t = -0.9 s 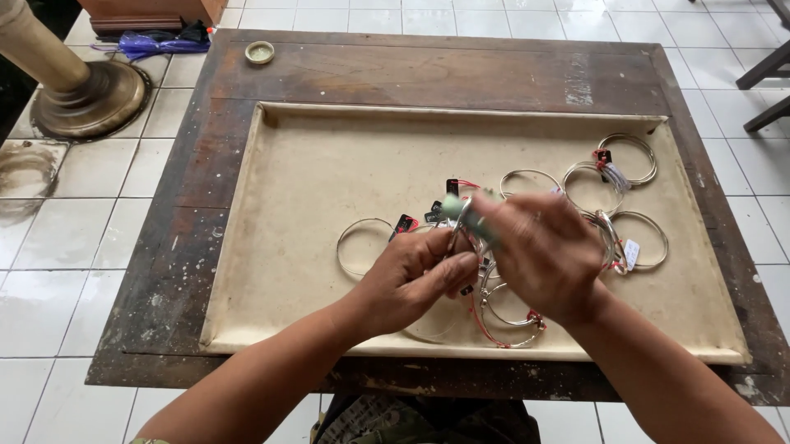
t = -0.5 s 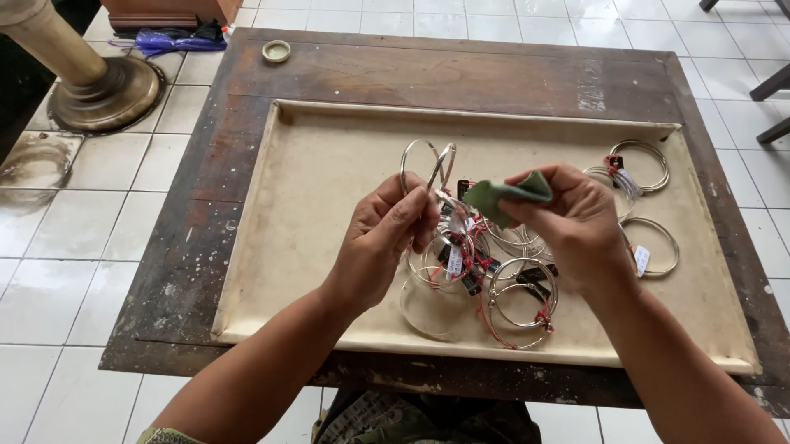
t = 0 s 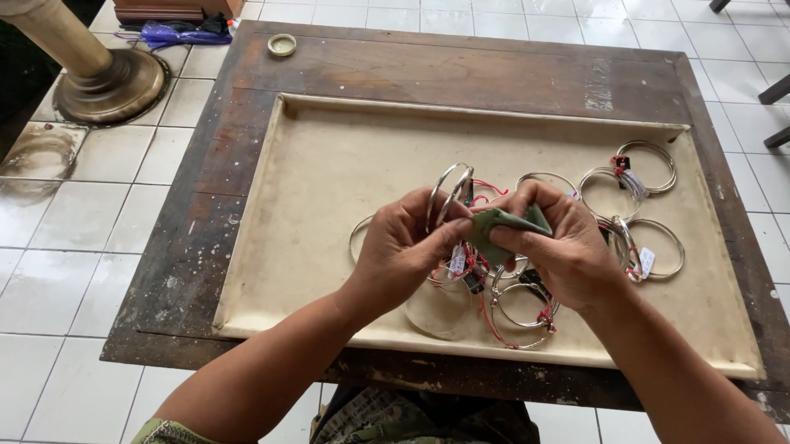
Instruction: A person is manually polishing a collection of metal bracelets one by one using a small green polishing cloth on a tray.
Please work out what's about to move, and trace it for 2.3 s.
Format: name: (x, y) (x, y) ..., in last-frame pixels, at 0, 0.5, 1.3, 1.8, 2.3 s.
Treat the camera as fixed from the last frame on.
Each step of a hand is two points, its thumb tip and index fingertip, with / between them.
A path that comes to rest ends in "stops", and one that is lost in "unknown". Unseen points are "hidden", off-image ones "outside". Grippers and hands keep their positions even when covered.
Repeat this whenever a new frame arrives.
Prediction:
bunch of silver bangles with tags: (449, 201) (440, 187) (483, 225) (521, 219) (501, 236)
small green polishing cloth: (506, 229) (529, 187) (511, 212) (543, 216) (522, 223)
left hand: (471, 229)/(465, 219) (410, 185)/(433, 217) (470, 255)/(485, 261) (509, 239)/(531, 265) (504, 277)/(485, 297)
right hand: (494, 236)/(512, 227) (543, 195)/(544, 174) (509, 220)/(522, 206) (527, 191)/(532, 184) (520, 214)/(515, 206)

